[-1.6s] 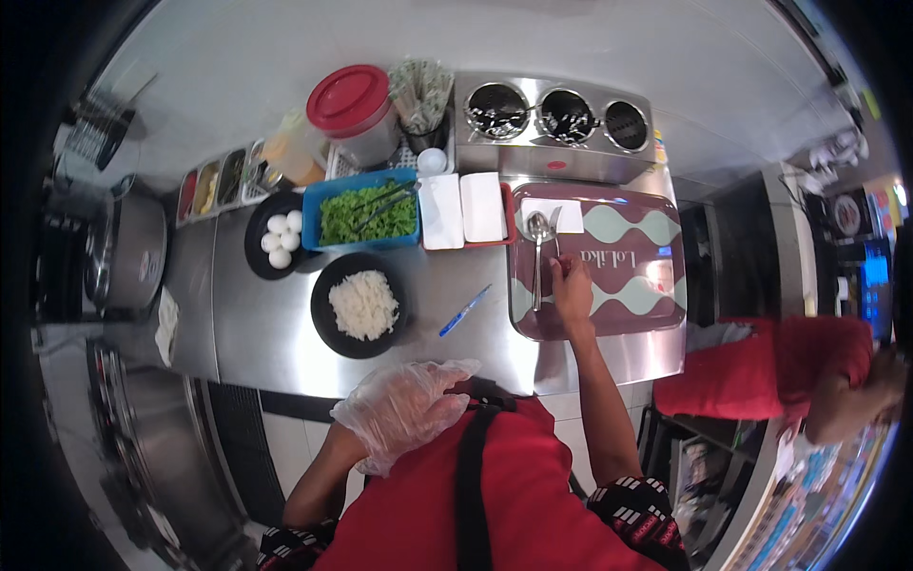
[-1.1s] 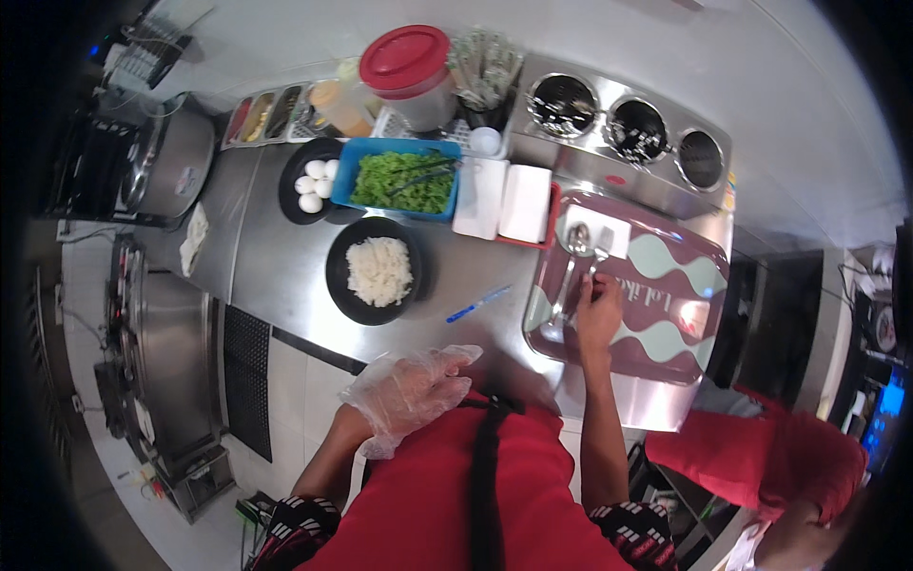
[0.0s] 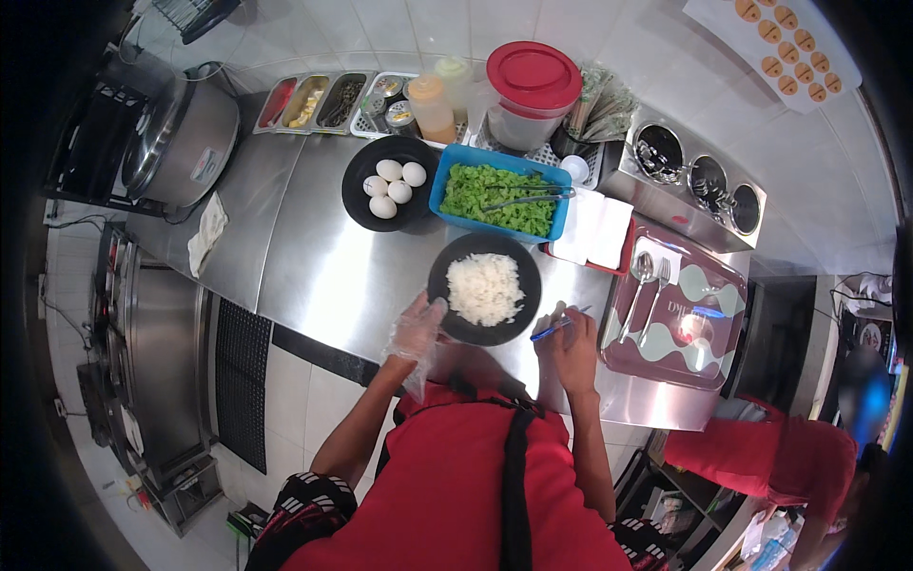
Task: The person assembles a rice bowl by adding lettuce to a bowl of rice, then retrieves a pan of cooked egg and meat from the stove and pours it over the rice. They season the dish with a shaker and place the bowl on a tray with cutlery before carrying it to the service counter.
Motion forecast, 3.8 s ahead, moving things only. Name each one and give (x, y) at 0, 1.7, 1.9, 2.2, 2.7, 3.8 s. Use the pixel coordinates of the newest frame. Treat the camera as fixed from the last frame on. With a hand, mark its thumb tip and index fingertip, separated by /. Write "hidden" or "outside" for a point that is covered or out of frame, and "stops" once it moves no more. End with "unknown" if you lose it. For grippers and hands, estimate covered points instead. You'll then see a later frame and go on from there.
metal tongs: (528, 197) (528, 197) hidden hidden hidden (467, 195)
right hand: (559, 328)/(572, 310) (526, 343)/(549, 324) (529, 357)/(553, 345) (533, 366)/(556, 357) (579, 381)/(588, 374) (637, 372)/(643, 355)

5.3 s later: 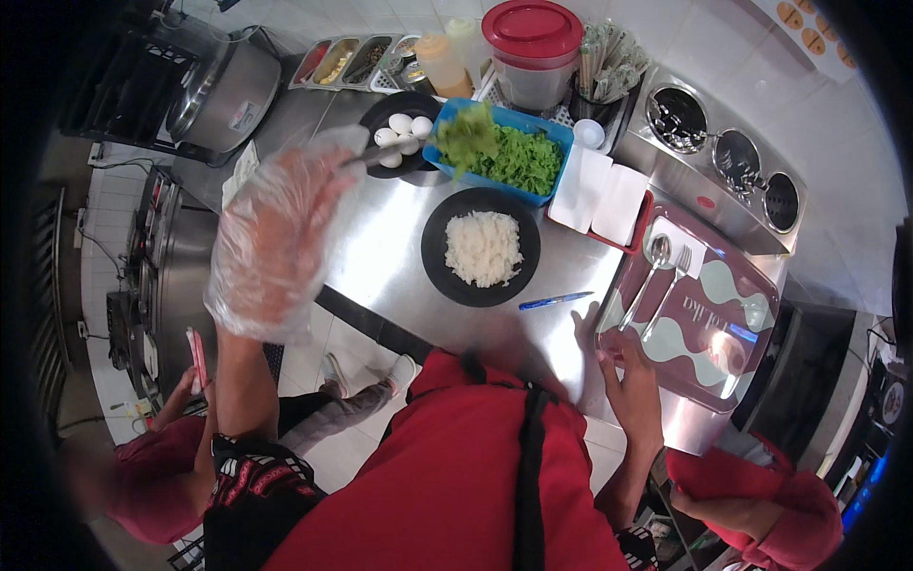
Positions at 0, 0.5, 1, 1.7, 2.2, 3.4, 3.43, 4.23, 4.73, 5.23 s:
metal tongs: (392, 148) (470, 262) (464, 268) (470, 162) (443, 143) (462, 303) (462, 303) (476, 298) (469, 286) (464, 291)
clump of green lettuce: (466, 137) (500, 264) stops
left hand: (339, 189)/(341, 158) (462, 285)/(461, 260) (457, 295)/(450, 270) (470, 163)/(452, 166) (431, 150)/(423, 138) (452, 322)/(444, 307) (454, 322)/(447, 307) (458, 315)/(456, 299) (453, 300)/(449, 288) (451, 307)/(446, 289)

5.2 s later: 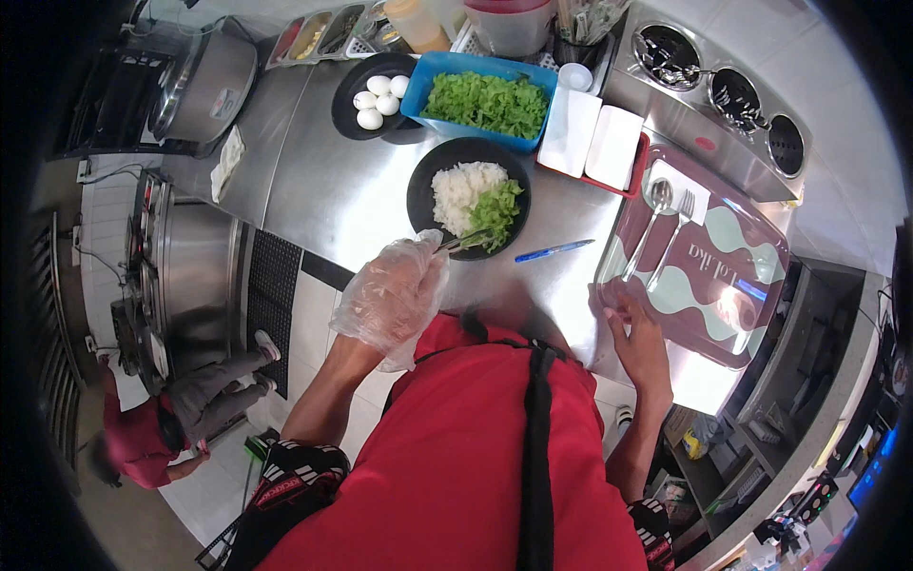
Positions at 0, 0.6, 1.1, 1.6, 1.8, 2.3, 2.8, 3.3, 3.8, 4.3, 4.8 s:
metal tongs: (454, 246) (459, 229) (440, 119) (452, 102) (454, 112) (454, 81) (418, 151) (462, 218) (466, 232) (468, 220) (430, 173)
clump of green lettuce: hidden hidden hidden hidden hidden hidden (500, 136) (493, 221) stops
left hand: (438, 261)/(433, 243) (451, 254)/(445, 238) (443, 121)/(427, 122) (440, 113)/(432, 115) (450, 114)/(438, 117) (441, 98)/(429, 91) (356, 205)/(352, 177) (450, 240)/(444, 223) (434, 275)/(448, 247) (443, 244)/(443, 226) (400, 199)/(396, 176)

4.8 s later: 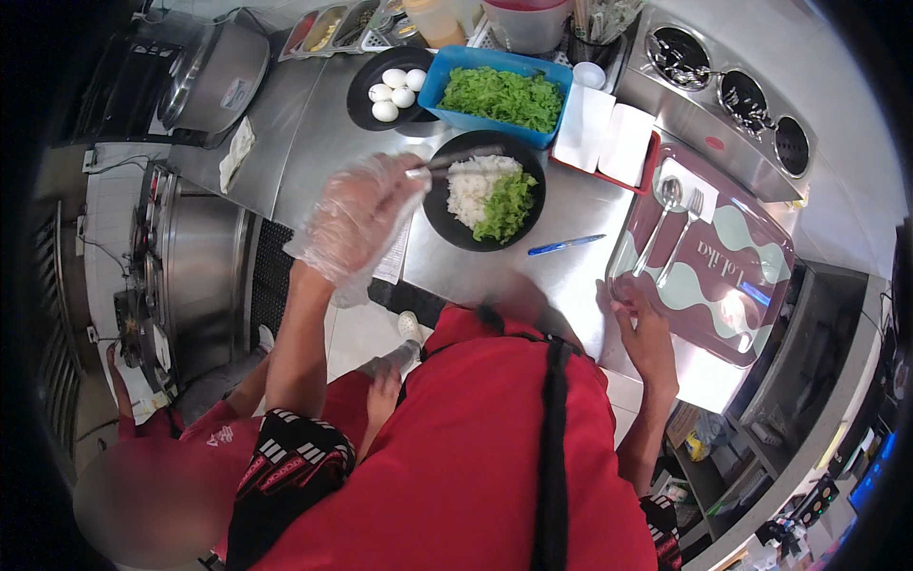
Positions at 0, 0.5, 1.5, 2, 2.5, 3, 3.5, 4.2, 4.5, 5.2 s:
metal tongs: (451, 161) (488, 97) hidden hidden hidden (467, 92) stops
left hand: (419, 186)/(416, 164) (457, 105)/(445, 79) (356, 345)/(354, 337) (313, 334)/(317, 326) (283, 344)/(286, 341) (237, 272)/(245, 271) (308, 370)/(312, 368) (304, 344)/(310, 342) (311, 363)/(316, 363) (314, 359)/(320, 358)
right hand: (617, 305)/(627, 288) (621, 317)/(631, 298) (348, 350)/(353, 333) (270, 356)/(272, 346) (206, 303)/(211, 296) (340, 359)/(348, 365) (437, 304)/(448, 320) (383, 326)/(381, 312) (396, 328)/(399, 313) (412, 325)/(410, 315)

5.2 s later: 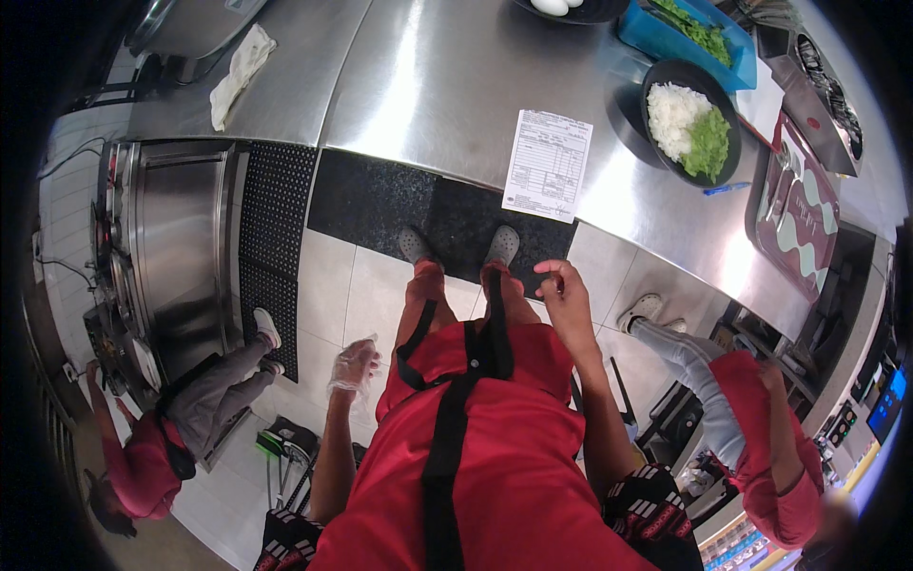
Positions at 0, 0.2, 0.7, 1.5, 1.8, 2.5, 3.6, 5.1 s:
left hand: (371, 345)/(373, 341) (371, 347)/(374, 344) (373, 350)/(375, 346) (374, 349)/(376, 346) (375, 347)/(378, 344) (372, 343)/(376, 340) (369, 341)/(372, 337) (290, 293)/(294, 298)
right hand: (546, 281)/(540, 268) (547, 279)/(537, 270) (549, 274)/(538, 270) (551, 261)/(544, 263) (556, 255)/(548, 271) (546, 265)/(539, 251) (562, 276)/(554, 282) (239, 162)/(246, 168)

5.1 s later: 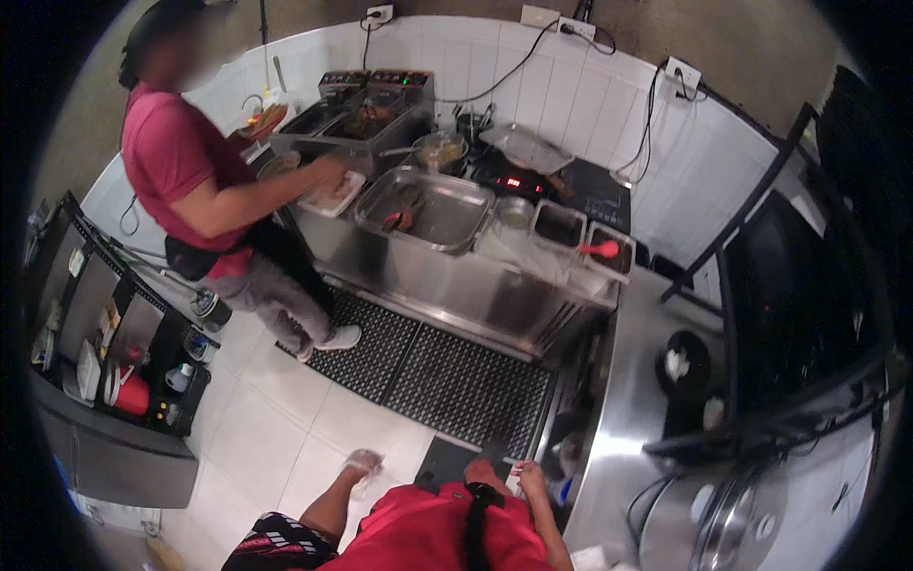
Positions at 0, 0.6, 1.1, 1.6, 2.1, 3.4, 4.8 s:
rectangular metal tray: (526, 148) (526, 148) (525, 150) (550, 132) (549, 156) (451, 235) (451, 235)
left hand: (381, 470)/(374, 466) (464, 307)/(466, 304) (449, 234)/(450, 233) (406, 308)/(407, 309) (411, 284)/(410, 285) (406, 185)/(402, 183) (423, 340)/(418, 339)
right hand: (525, 462)/(516, 465) (561, 240)/(557, 241) (548, 178)/(545, 186) (584, 166)/(580, 170) (593, 187)/(589, 192) (538, 216)/(540, 201) (559, 197)/(547, 189)

